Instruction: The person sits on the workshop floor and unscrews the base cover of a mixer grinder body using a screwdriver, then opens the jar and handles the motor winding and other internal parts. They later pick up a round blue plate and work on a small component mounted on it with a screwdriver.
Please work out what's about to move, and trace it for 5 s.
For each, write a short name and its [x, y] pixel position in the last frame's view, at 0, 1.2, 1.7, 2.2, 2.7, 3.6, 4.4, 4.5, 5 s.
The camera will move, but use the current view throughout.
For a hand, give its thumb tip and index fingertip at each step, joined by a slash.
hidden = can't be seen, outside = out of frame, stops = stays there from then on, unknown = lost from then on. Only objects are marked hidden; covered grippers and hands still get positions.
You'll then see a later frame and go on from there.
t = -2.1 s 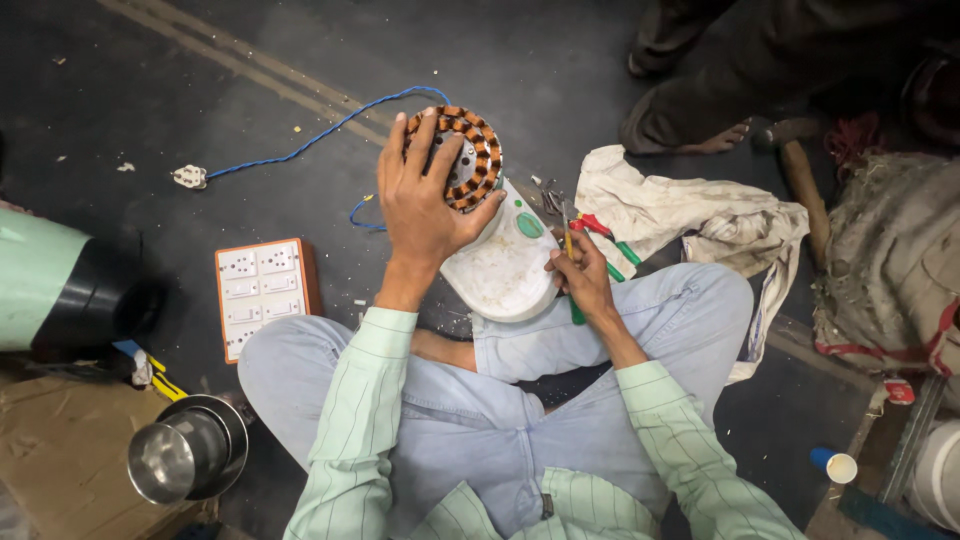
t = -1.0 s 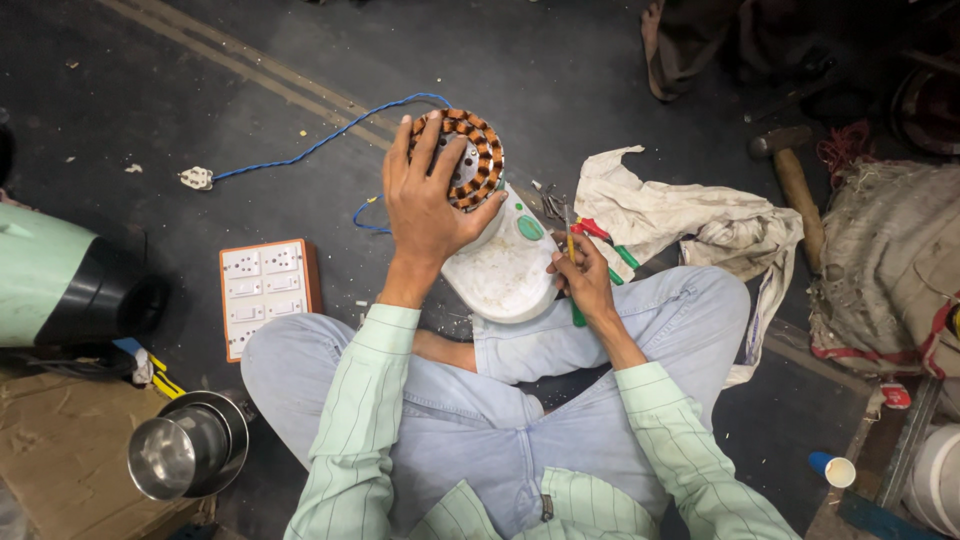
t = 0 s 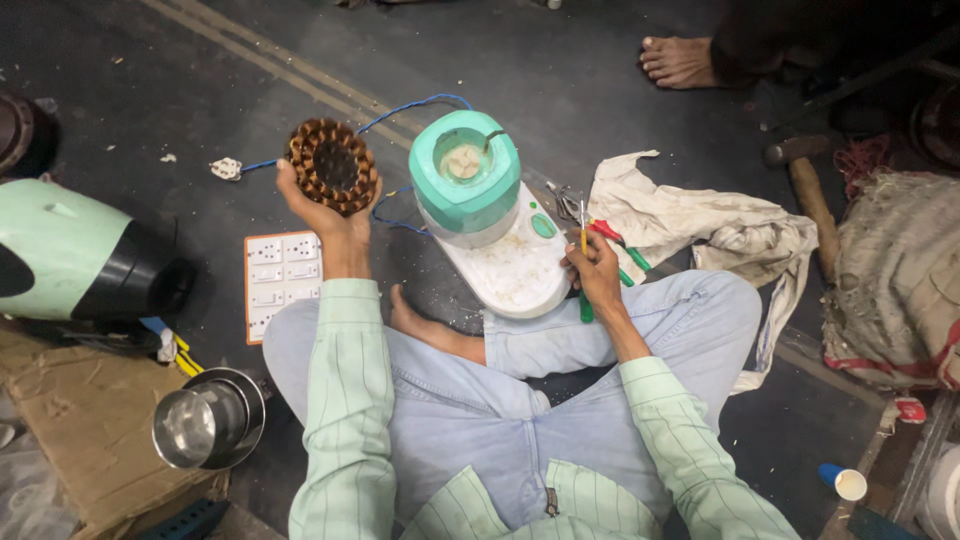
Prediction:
copper motor winding: [331, 166] [381, 233] [382, 243] stops
green-handled screwdriver: [585, 256] [592, 254] [577, 264] [558, 295] [512, 318] [502, 263] [546, 297] [541, 283] [523, 261]
left hand: [283, 160]/[330, 136] [406, 214]/[366, 203] [414, 209]/[393, 172] [517, 295]/[520, 271] [495, 288]/[502, 279] [435, 220]/[442, 220] [445, 228]/[447, 225] [446, 229]/[448, 225] [450, 236]/[453, 225]
right hand: [567, 244]/[569, 227] [572, 242]/[577, 223] [561, 260]/[563, 239] [550, 296]/[541, 279] [505, 325]/[494, 312] [552, 273]/[535, 273] [588, 255]/[565, 273] [590, 256]/[566, 269] [574, 262]/[552, 262]

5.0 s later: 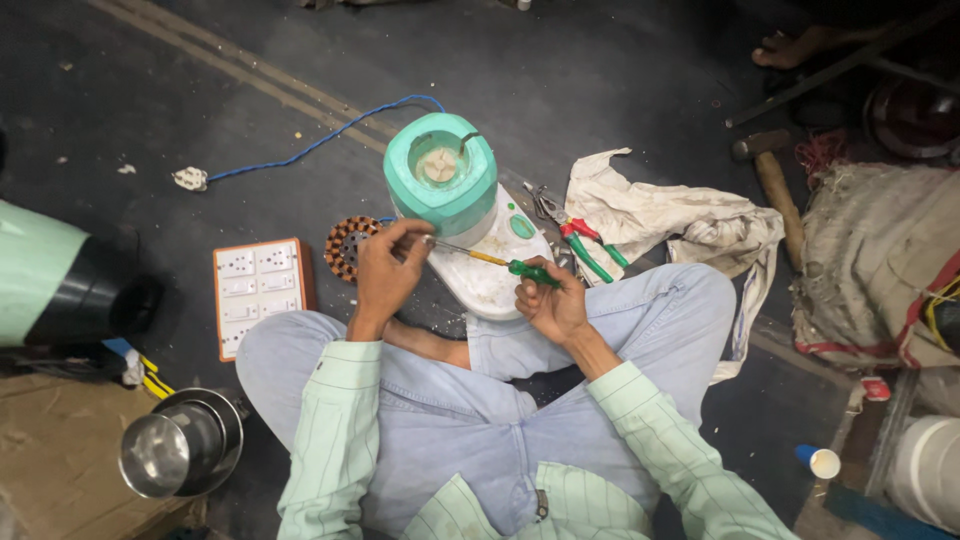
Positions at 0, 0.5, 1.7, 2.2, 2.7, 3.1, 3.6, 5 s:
copper motor winding: [354, 247] [354, 247] [365, 238] [276, 226] [229, 298] [215, 322] stops
teal and white mixer grinder body: [462, 214] [462, 214] [462, 214] [462, 214] [462, 214] [462, 214] [467, 216] [190, 191]
green-handled screwdriver: [501, 262] [502, 265] [534, 300] [535, 299] [526, 299] [531, 300] [567, 281] [559, 276]
left hand: [427, 241]/[429, 229] [442, 263]/[444, 247] [395, 254]/[346, 201] [316, 248]/[265, 203] [272, 273]/[231, 246] [391, 178]/[387, 118] [482, 217]/[461, 180] [157, 142]/[114, 177]
right hand: [551, 262]/[530, 263] [545, 259]/[528, 259] [560, 238]/[543, 268] [560, 243]/[544, 270] [553, 246]/[537, 273] [561, 243]/[544, 271] [593, 238]/[579, 266] [591, 236]/[571, 261]

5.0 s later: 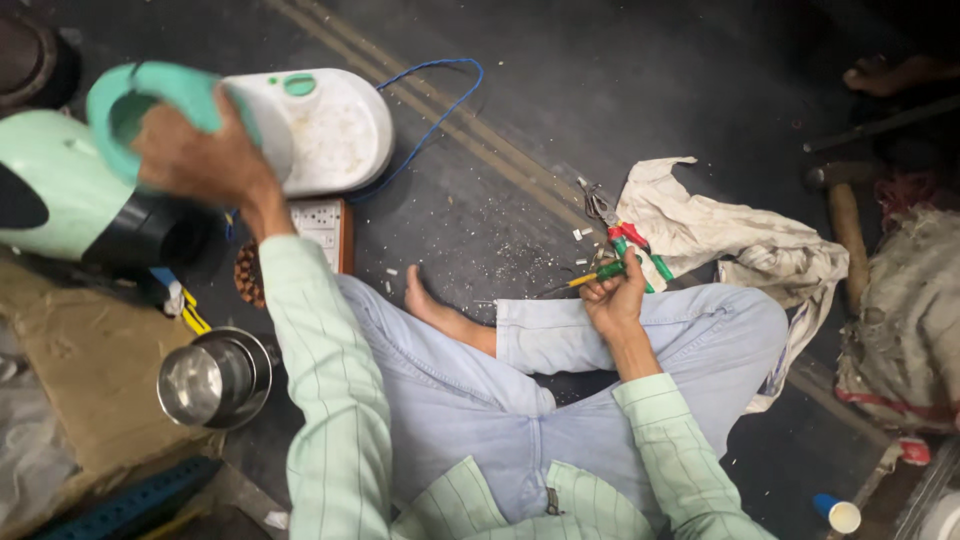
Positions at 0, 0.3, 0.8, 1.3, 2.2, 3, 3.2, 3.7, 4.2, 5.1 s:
green-handled screwdriver: [594, 276] [596, 271] [592, 262] [587, 286] [565, 266] [502, 268] [505, 264] [503, 273] [506, 275] [512, 268]
left hand: [227, 81]/[183, 109] [253, 86]/[191, 80] [468, 249]/[465, 213] [483, 273]/[483, 235] [463, 276]/[467, 237] [468, 269]/[469, 224] [485, 255]/[493, 218] [487, 280]/[491, 262] [497, 283]/[500, 263] [495, 268]/[501, 248]
right hand: [635, 241]/[609, 263] [640, 234]/[611, 255] [586, 251]/[592, 254] [556, 269]/[556, 268] [548, 252]/[523, 258] [515, 290]/[512, 286] [514, 282]/[513, 273] [509, 283]/[513, 278] [508, 285]/[508, 273] [516, 275]/[523, 283]

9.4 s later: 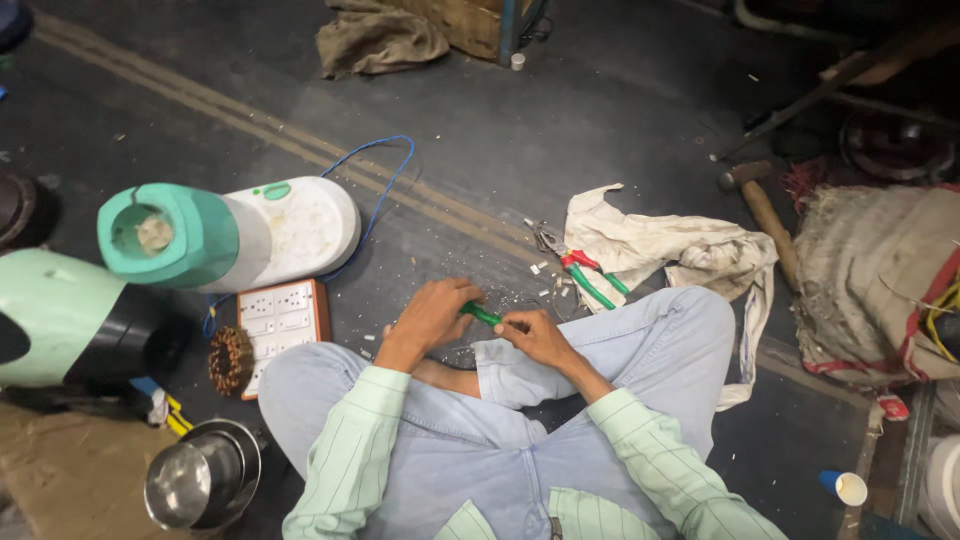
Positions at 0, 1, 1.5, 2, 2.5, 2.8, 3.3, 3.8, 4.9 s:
left hand: [468, 320]/[478, 302] [471, 319]/[479, 301] [432, 284]/[426, 254] [318, 234]/[284, 201] [286, 222]/[232, 196] [242, 235]/[194, 224] [230, 244]/[143, 248] [290, 249]/[199, 232] [348, 245]/[330, 213]

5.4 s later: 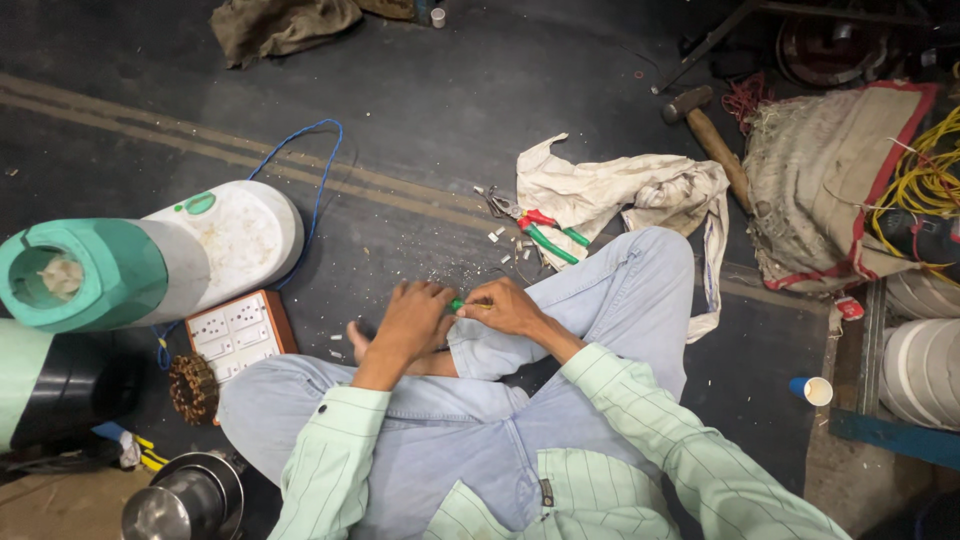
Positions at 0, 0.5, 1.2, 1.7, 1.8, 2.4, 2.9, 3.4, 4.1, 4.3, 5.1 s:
green-handled screwdriver: [458, 305] [462, 303] [464, 293] [469, 289] [469, 288] [466, 286] [450, 288] [445, 287] [459, 285] stops
left hand: [453, 319]/[453, 292] [480, 329]/[451, 301] [397, 247]/[354, 214] [414, 300]/[397, 274] [435, 324]/[424, 298] [440, 321]/[432, 293] [423, 320]/[416, 292] [417, 321]/[409, 291] [431, 319]/[425, 289] stops
right hand: [462, 313]/[465, 309] [466, 309]/[471, 309] [472, 302]/[482, 299] [481, 299]/[488, 294] [481, 297]/[488, 292] [477, 296]/[481, 291] [464, 298]/[469, 292] [460, 297]/[464, 293] [470, 296]/[477, 292] stops

